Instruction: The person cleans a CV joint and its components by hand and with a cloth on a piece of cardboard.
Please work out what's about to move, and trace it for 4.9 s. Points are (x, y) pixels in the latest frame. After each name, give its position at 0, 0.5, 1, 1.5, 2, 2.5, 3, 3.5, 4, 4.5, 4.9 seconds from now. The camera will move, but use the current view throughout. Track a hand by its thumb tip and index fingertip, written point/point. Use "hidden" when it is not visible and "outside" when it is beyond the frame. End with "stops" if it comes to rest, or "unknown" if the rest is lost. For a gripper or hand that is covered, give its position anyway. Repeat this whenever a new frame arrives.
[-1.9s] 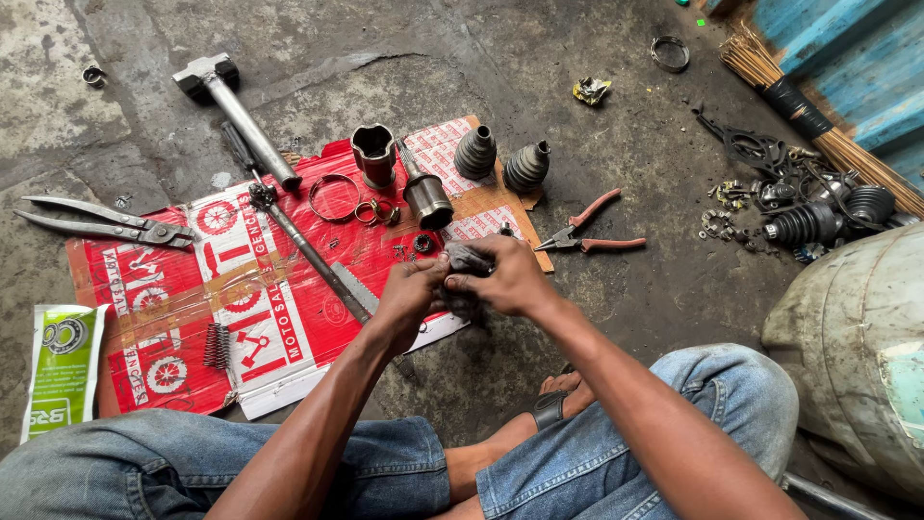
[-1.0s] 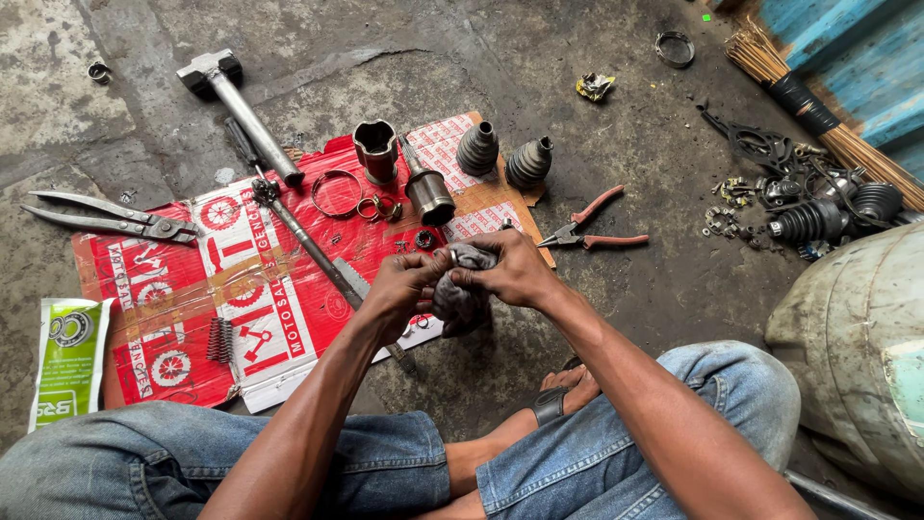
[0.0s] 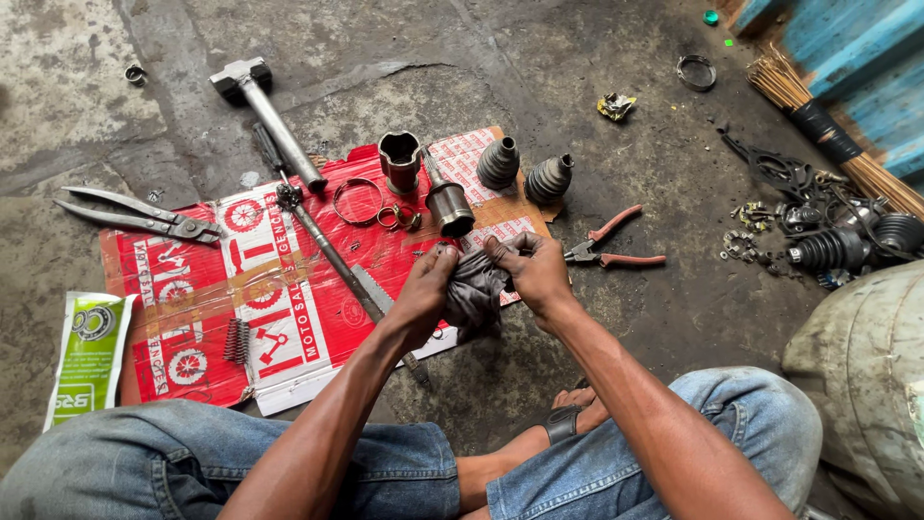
dark grey cleaning cloth: (472, 289) (465, 286) (459, 298) (474, 300) (485, 306) (456, 293) (449, 292) (474, 320) (497, 315) (488, 320) (493, 307)
left hand: (453, 251)/(469, 270) (439, 247)/(457, 256) (448, 245)/(448, 266) (467, 265)/(474, 253) (453, 258)/(476, 281) (453, 240)/(464, 256) (421, 247)/(445, 262) (438, 231)/(496, 241) (440, 238)/(504, 248) (446, 241)/(503, 259) (444, 254)/(474, 263)
right hand: (488, 243)/(501, 260) (484, 245)/(496, 259) (454, 283)/(455, 263) (478, 253)/(483, 250) (479, 265)/(476, 248) (444, 310)/(467, 257) (460, 293)/(483, 255) (453, 309)/(454, 295) (484, 246)/(483, 243) (468, 270)/(463, 274) (485, 283)/(465, 256)

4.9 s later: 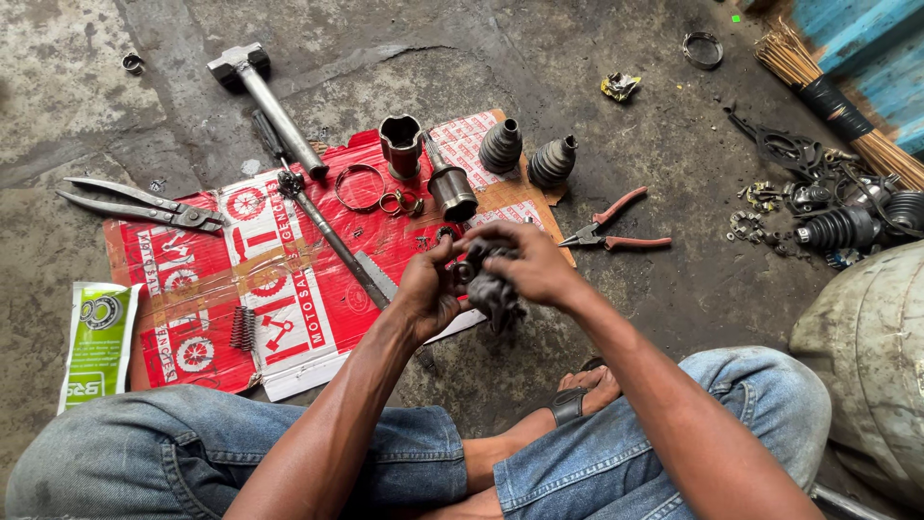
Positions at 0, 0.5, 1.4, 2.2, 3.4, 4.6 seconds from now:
dark grey cleaning cloth: (494, 289) (500, 288) (501, 287) (501, 295) (495, 299) (480, 274)
small steel roller ring: (462, 272) (469, 262) (481, 245) (482, 259) hidden hidden
left hand: (444, 237)/(475, 246) (475, 261)/(501, 233) (481, 251)/(485, 241) (465, 274)/(478, 258) (476, 244)/(463, 223) (494, 285)/(486, 276)
right hand: (486, 265)/(466, 238) (484, 254)/(483, 243) (491, 248)/(492, 236) (487, 271)/(485, 249) (489, 287)/(478, 270) (488, 290)/(490, 192)

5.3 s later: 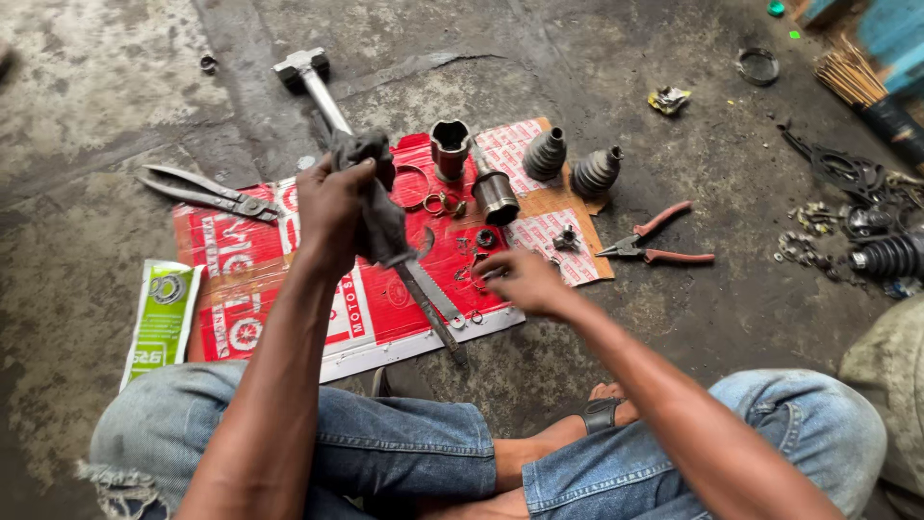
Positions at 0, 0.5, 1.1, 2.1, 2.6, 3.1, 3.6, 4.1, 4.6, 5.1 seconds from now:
dark grey cleaning cloth: (372, 198) (397, 210) (440, 211) (457, 252) (461, 253) (456, 256) (462, 252) (500, 284) (484, 275) (487, 277)
left hand: (368, 163)/(377, 160) (386, 175)/(407, 164) (376, 196)/(412, 181) (429, 213)/(466, 230) (438, 215)/(465, 229) (434, 219)/(461, 229) (426, 222)/(465, 238) (480, 251)/(515, 266) (483, 256)/(501, 259) (498, 263)/(499, 256)
right hand: (489, 290)/(477, 273) (433, 308)/(425, 292) (529, 285)/(526, 257) (513, 305)/(508, 274) (515, 307)/(506, 274) (510, 309)/(509, 287) (507, 313)/(507, 286) (517, 259)/(522, 249) (513, 277)/(502, 256) (513, 285)/(522, 276)

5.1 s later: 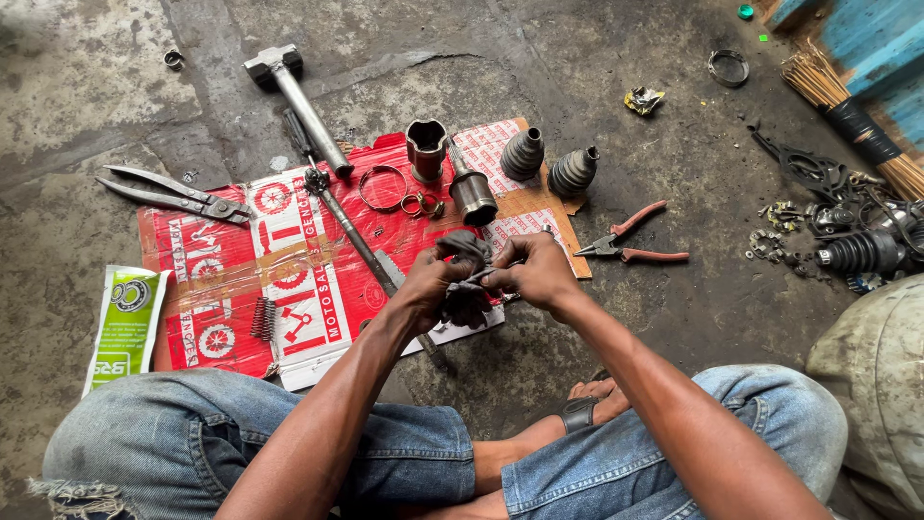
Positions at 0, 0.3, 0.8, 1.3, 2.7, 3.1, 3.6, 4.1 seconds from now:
left hand: (474, 261)/(475, 253) (467, 251)/(471, 250) (464, 250)/(476, 252) (454, 251)/(468, 251) (459, 245)/(474, 255) (458, 253)/(476, 275) (460, 247)/(467, 259) (471, 250)/(481, 258)
right hand: (489, 282)/(498, 274) (502, 284)/(490, 266) (497, 278)/(499, 280) (499, 253)/(497, 254) (495, 260)/(486, 231) (469, 290)/(466, 251) (479, 289)/(469, 244) (484, 281)/(476, 251)

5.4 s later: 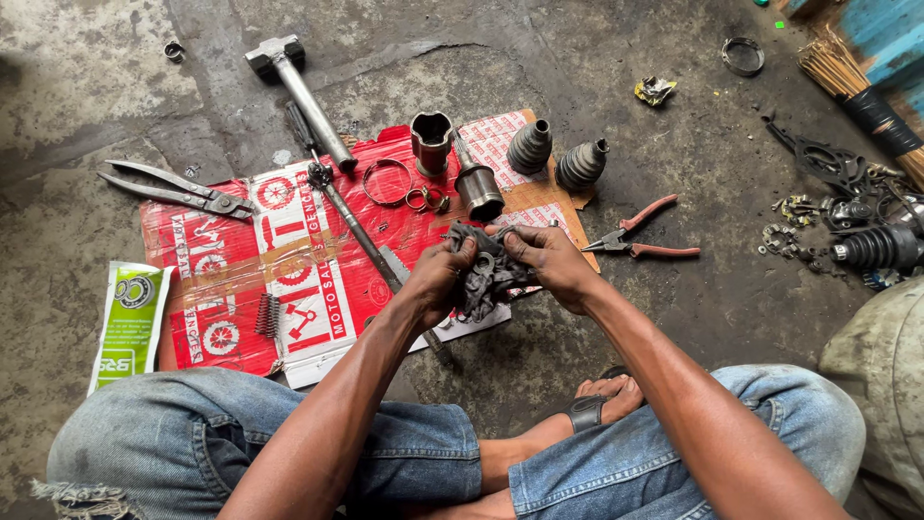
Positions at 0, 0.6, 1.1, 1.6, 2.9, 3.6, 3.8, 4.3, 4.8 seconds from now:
dark grey cleaning cloth: (489, 270) (495, 270) (494, 265) (486, 270) (513, 283) (520, 285) (509, 286) (506, 294) (506, 302)
small steel roller ring: hidden hidden (494, 252) hidden (495, 254) (486, 240) (480, 240) (493, 245) (490, 246)
left hand: (474, 239)/(486, 246) (493, 244)/(498, 248) (483, 244)/(488, 243) (473, 235)/(487, 247) (497, 246)/(509, 257) (480, 247)/(488, 228) (475, 242)/(479, 230) (497, 258)/(496, 235) (495, 256)/(492, 233)
right hand: (505, 243)/(488, 235) (503, 246)/(505, 239) (523, 230)/(509, 234) (504, 255)/(495, 238) (531, 208)/(533, 215) (494, 247)/(497, 237) (499, 259)/(493, 241) (504, 247)/(502, 241) (509, 258)/(500, 251)

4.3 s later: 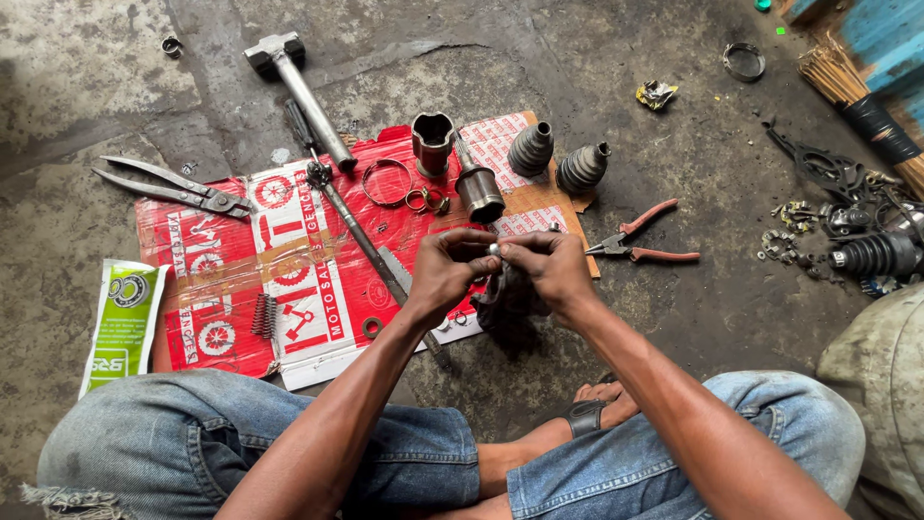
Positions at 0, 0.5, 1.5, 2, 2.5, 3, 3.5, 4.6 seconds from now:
dark grey cleaning cloth: (507, 299) (506, 306) (508, 303) (496, 301) (488, 302) (472, 228) (481, 229) (411, 209)
small steel roller ring: (494, 250) (490, 250) (491, 256) (490, 273) (507, 256) (526, 235) hidden hidden
left hand: (498, 262)/(497, 240) (496, 261)/(493, 238) (489, 245)/(481, 251) (467, 219)/(472, 229) (509, 297)/(504, 245) (458, 232)/(471, 204) (497, 239)/(490, 231) (384, 179)/(410, 184)
right hand: (505, 252)/(502, 245) (510, 263)/(500, 255) (500, 264)/(493, 262) (498, 277)/(495, 264) (521, 235)/(541, 191) (517, 256)/(538, 170) (491, 274)/(511, 190) (398, 336)/(410, 317)

